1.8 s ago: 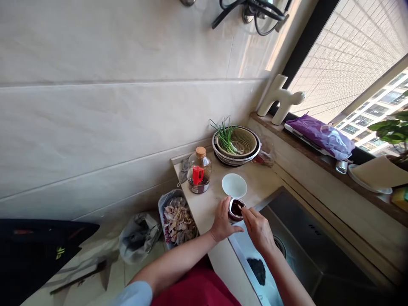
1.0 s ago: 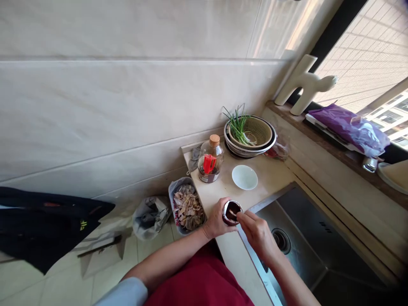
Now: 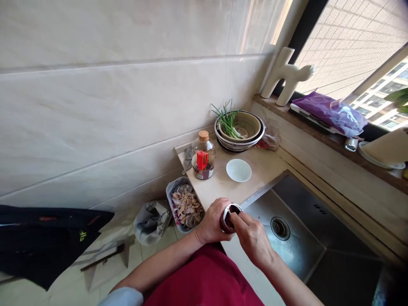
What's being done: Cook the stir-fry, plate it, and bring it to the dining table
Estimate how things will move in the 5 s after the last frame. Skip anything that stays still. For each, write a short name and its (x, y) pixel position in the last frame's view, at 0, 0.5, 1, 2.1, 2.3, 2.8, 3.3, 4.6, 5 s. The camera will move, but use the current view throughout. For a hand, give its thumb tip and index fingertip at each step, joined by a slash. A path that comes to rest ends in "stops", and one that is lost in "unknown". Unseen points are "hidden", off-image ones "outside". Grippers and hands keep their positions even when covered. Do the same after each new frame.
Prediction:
glass jar of dark sauce: (230, 218) (229, 218) (227, 221) (226, 223) (224, 220) (226, 221) (228, 225) (227, 227) (224, 220)
small spoon: (230, 213) (229, 218) (230, 215) (229, 220) (227, 221) (228, 215) (231, 226) (232, 215) (227, 228)
left hand: (232, 231)/(236, 204) (230, 230)/(233, 205) (228, 232)/(233, 207) (226, 232)/(231, 209) (227, 230)/(229, 206) (228, 234)/(232, 207) (228, 235)/(234, 211) (224, 236)/(233, 212) (227, 233)/(231, 207)
right hand: (236, 221)/(235, 230) (234, 224)/(235, 236) (240, 225)/(235, 232) (238, 225)/(236, 236) (238, 227)/(233, 234) (245, 229)/(233, 224) (240, 227)/(237, 239) (247, 227)/(238, 231) (244, 235)/(234, 241)

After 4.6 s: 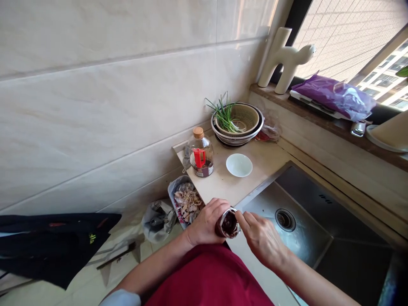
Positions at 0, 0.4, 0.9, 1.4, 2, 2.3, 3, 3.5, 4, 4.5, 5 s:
small spoon: (233, 212) (228, 225) (228, 221) (234, 216) (231, 216) (227, 230) (228, 227) (233, 213) (231, 223) (229, 221) (232, 217)
right hand: (248, 223)/(240, 227) (245, 231)/(236, 238) (247, 231)/(234, 235) (251, 224)/(241, 229) (250, 230)/(235, 228) (243, 236)/(236, 243) (247, 232)/(238, 238) (246, 225)/(236, 228) (238, 217)/(240, 234) (250, 231)/(239, 233) (256, 231)/(241, 232)

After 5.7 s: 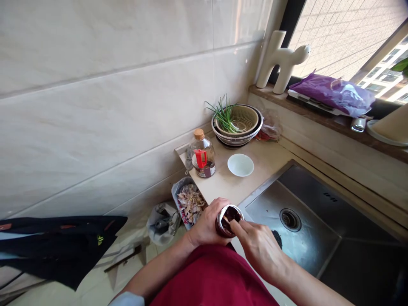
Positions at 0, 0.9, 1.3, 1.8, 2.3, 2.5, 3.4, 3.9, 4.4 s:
glass jar of dark sauce: (229, 221) (230, 215) (236, 214) (234, 198) (234, 192) stops
small spoon: (227, 220) (237, 210) (239, 219) (241, 197) (239, 188) (234, 190) hidden hidden (238, 194)
oil bottle with red handle: (203, 156) (203, 156) (203, 156) (203, 156) (203, 156) (203, 155) (204, 215) (203, 215) (196, 207)
tan bottle cap: (199, 133) (199, 133) (199, 133) (199, 133) (199, 133) (199, 132) (237, 189) (252, 192) (279, 180)
left hand: (233, 235)/(235, 206) (232, 229)/(236, 201) (237, 229)/(243, 200) (240, 210)/(237, 186) (208, 175)/(198, 170) (208, 159)/(202, 159) (210, 202)/(198, 206) (211, 203)/(197, 207) (208, 195)/(196, 195)
right hand: (246, 230)/(237, 236) (257, 222)/(242, 218) (266, 229)/(251, 232) (256, 209)/(247, 206) (254, 196)/(246, 196) (244, 195)/(241, 197) (235, 191)/(232, 194) (239, 203)/(235, 189) (269, 188)/(265, 180)

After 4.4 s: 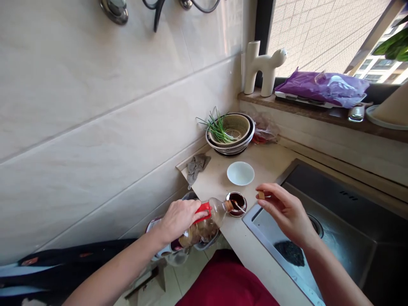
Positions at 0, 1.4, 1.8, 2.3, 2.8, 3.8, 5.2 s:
oil bottle with red handle: (194, 226) (188, 209) (188, 207) (188, 207) (191, 215) (202, 233) (203, 171)
tan bottle cap: (260, 195) (285, 214) (285, 215) (284, 215) (274, 215) (231, 202) (194, 151)
left hand: (206, 213)/(194, 213) (217, 201)/(209, 204) (217, 201)/(211, 203) (216, 200)/(212, 202) (212, 205)/(202, 204) (209, 213)/(199, 221) (250, 224)/(228, 193)
right hand: (261, 200)/(257, 192) (282, 221)/(278, 210) (283, 222)/(278, 211) (282, 221)/(278, 211) (273, 222)/(270, 212) (226, 210)/(226, 207) (237, 205)/(238, 212)

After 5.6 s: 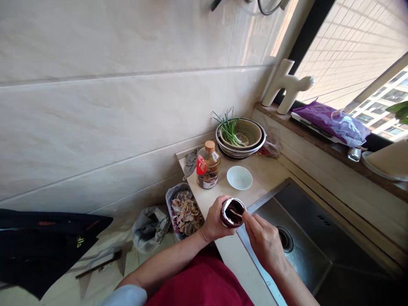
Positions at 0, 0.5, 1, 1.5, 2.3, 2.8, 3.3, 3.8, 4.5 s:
glass jar of dark sauce: (233, 212) (226, 224) (225, 232) (224, 230) (219, 229) (222, 236) (223, 240) (218, 233) (218, 241)
small spoon: (237, 213) (234, 222) (231, 227) (234, 227) (225, 243) (226, 242) (228, 239) (226, 241) (222, 252)
left hand: (238, 227)/(231, 199) (230, 240)/(223, 205) (226, 249)/(225, 210) (225, 248)/(222, 208) (219, 246)/(220, 210) (223, 258)/(222, 214) (221, 264)/(224, 214) (216, 251)/(217, 209) (218, 265)/(217, 214)
right hand: (248, 221)/(243, 224) (247, 232)/(241, 240) (244, 238)/(242, 252) (250, 241)/(239, 242) (240, 248)/(236, 255) (242, 253)/(237, 266) (246, 248)/(239, 262) (240, 248)/(234, 258) (237, 255)/(233, 272)

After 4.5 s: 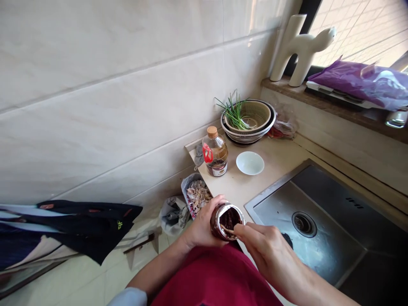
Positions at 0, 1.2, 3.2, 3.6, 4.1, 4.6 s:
glass jar of dark sauce: (227, 222) (170, 300) hidden hidden hidden hidden
small spoon: (229, 230) outside hidden hidden hidden hidden
left hand: (229, 243)/(224, 197) outside/(152, 272) unknown
right hand: (244, 233)/(240, 247) (181, 294)/outside unknown

